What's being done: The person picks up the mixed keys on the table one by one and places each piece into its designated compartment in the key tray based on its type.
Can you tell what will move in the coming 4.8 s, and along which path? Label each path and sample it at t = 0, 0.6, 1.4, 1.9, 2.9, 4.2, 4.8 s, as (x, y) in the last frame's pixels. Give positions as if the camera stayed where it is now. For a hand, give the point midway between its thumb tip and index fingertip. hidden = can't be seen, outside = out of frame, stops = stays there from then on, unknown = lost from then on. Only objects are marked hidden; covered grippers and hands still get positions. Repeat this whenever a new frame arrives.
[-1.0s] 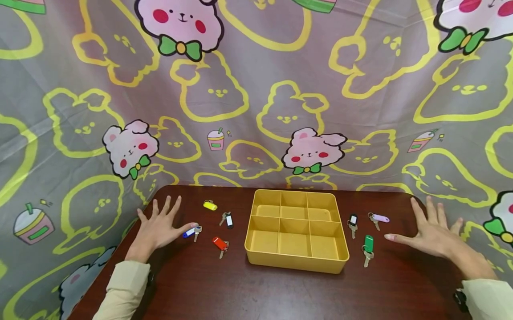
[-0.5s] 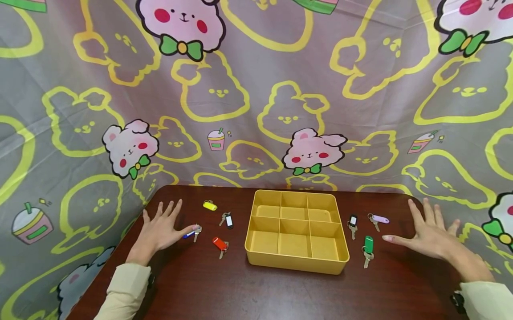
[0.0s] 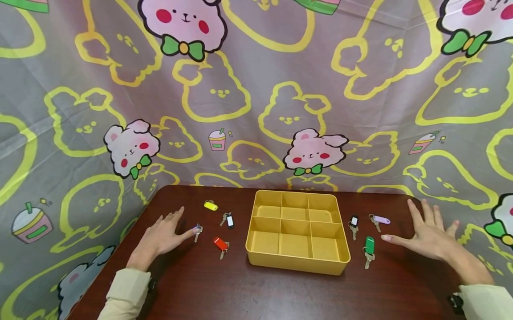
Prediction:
left hand: (189, 218) (195, 223) (204, 236) (213, 241) (227, 248) (230, 252) (227, 253)
right hand: (401, 217) (394, 216) (381, 220) (373, 224) (360, 224) (338, 232) (332, 233)

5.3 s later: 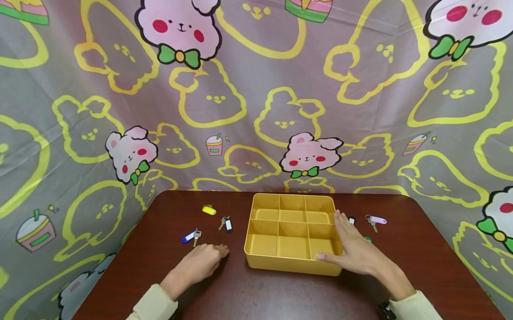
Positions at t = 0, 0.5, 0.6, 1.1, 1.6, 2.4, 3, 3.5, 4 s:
key with red tag: hidden hidden hidden hidden (221, 257) (225, 241) (228, 229) (230, 223) (234, 215)
left hand: (224, 256) (224, 256) (223, 256) (220, 258) (222, 252) (226, 235) (227, 228) (228, 220) (232, 212)

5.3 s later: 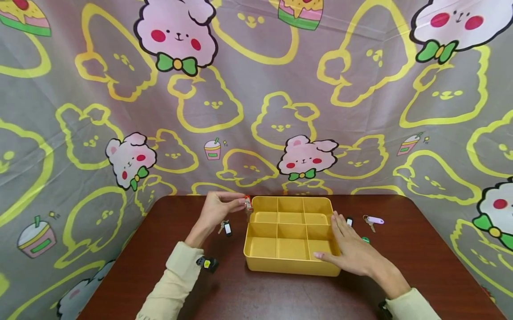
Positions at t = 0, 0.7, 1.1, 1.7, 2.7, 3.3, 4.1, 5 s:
key with red tag: (248, 204) (259, 207) (262, 205) (266, 201) (269, 203) (269, 217) stops
left hand: (244, 199) (255, 198) (259, 197) (263, 194) (266, 196) (267, 199) (264, 198) (251, 204)

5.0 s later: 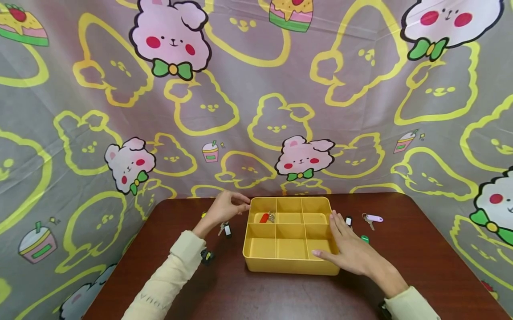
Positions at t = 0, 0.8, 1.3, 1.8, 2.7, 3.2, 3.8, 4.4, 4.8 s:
left hand: (249, 205) (240, 216) (230, 219) (220, 224) (208, 229) (203, 232) (199, 237) stops

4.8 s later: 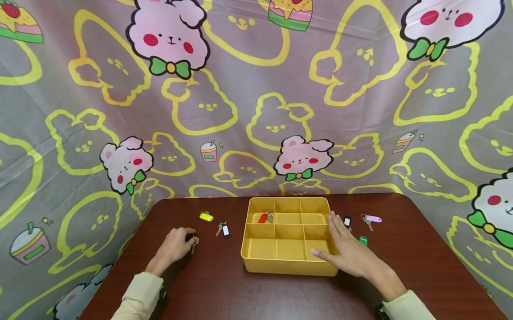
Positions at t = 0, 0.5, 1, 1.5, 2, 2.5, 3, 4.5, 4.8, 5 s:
key with blue tag: (194, 244) (194, 243) (196, 242) (194, 244) (192, 246) (194, 242) (200, 234) (210, 228) stops
left hand: (195, 237) (196, 236) (196, 237) (194, 238) (194, 239) (198, 236) (201, 231) (205, 223) stops

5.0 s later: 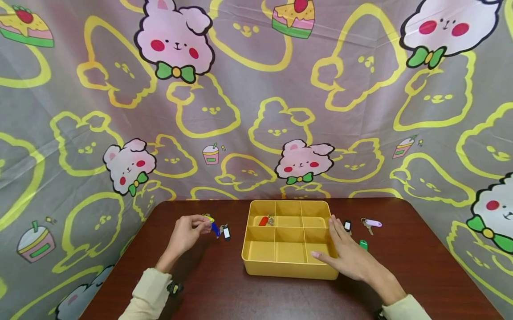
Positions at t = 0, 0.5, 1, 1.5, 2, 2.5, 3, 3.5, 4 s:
key with blue tag: (214, 228) (218, 225) (222, 223) (227, 222) (234, 221) (243, 221) (250, 221) (256, 225) (259, 228)
left hand: (208, 222) (213, 222) (215, 220) (221, 218) (229, 216) (238, 216) (245, 216) (252, 220) (254, 222)

